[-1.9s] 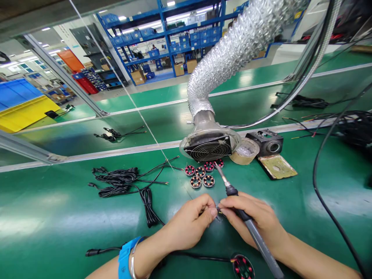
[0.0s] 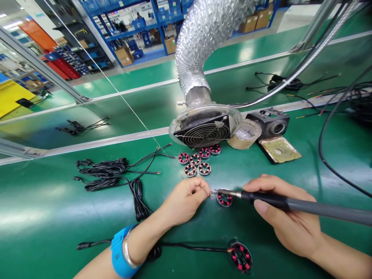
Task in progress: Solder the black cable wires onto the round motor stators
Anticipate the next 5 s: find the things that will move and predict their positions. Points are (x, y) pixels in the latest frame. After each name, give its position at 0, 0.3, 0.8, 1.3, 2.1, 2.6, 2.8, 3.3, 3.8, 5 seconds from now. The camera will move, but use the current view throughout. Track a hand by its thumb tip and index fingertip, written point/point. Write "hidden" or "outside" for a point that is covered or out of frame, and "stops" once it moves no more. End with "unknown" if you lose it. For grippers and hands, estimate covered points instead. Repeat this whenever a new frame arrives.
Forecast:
soldering iron: (286, 203) (284, 208) (289, 221) (289, 222) (241, 216) (237, 208) (238, 204) (243, 206) (295, 221) (297, 230)
thin silver solder wire: (141, 122) (142, 124) (143, 124) (141, 124) (134, 119) (135, 121) (135, 122) (133, 124) stops
left hand: (209, 189)/(208, 198) (211, 190)/(208, 198) (211, 189)/(208, 198) (211, 190)/(208, 198) (210, 193)/(208, 202) stops
right hand: (256, 197)/(248, 193) (255, 202)/(246, 196) (260, 212)/(247, 204) (260, 213)/(246, 199) (225, 202)/(212, 201) (220, 202)/(211, 196) (222, 197)/(211, 192) (227, 197)/(214, 191) (264, 215)/(249, 209) (261, 220)/(245, 203)

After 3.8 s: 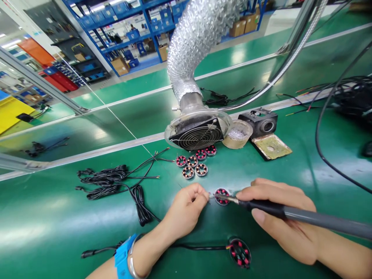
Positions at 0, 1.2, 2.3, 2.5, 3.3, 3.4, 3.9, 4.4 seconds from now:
soldering iron: (283, 212) (284, 220) (284, 221) (284, 221) (250, 211) (239, 213) (237, 217) (242, 211)
right hand: (256, 209)/(242, 204) (254, 214)/(237, 199) (256, 218)/(240, 209) (257, 217)/(242, 209) (227, 199)/(218, 196) (222, 201)/(211, 200) (222, 207)/(209, 200) (225, 207)/(213, 198)

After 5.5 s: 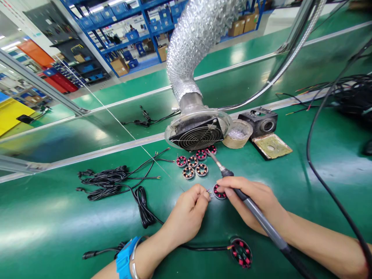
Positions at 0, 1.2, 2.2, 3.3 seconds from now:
soldering iron: (247, 201) (286, 218) (290, 227) (294, 165)
right hand: (229, 192)/(218, 184) (260, 216)/(242, 209) (263, 224)/(241, 215) (265, 153)/(263, 138)

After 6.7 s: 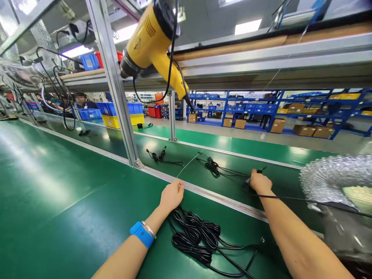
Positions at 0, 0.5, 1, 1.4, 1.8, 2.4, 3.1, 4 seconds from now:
soldering iron: (256, 175) (304, 219) hidden outside hidden hidden hidden hidden
red stator with attached black cable: (250, 183) (243, 171) (296, 198) stops
thin silver solder wire: (187, 165) (190, 149) (243, 174) outside stops
left hand: (181, 188)/(182, 189) (179, 170)/(180, 172) unknown
right hand: (247, 180)/(251, 176) (239, 166)/(241, 161) outside outside outside unknown

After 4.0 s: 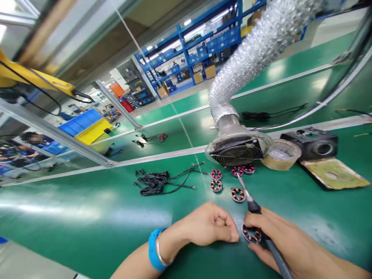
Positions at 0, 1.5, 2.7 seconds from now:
soldering iron: (269, 240) (283, 235) (277, 233)
left hand: (238, 236)/(233, 238) (221, 231)/(221, 235) (241, 220)/(243, 231)
right hand: (257, 238)/(246, 230) (261, 228)/(258, 221) (252, 227)/(251, 216)

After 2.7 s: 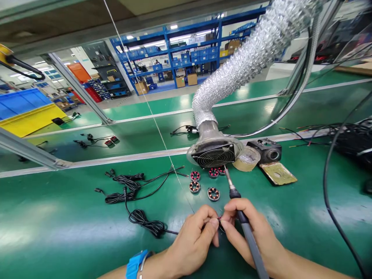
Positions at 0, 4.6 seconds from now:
bundled black cable: (119, 198) (122, 205)
left hand: (218, 218)/(218, 228) (115, 222)/(131, 216)

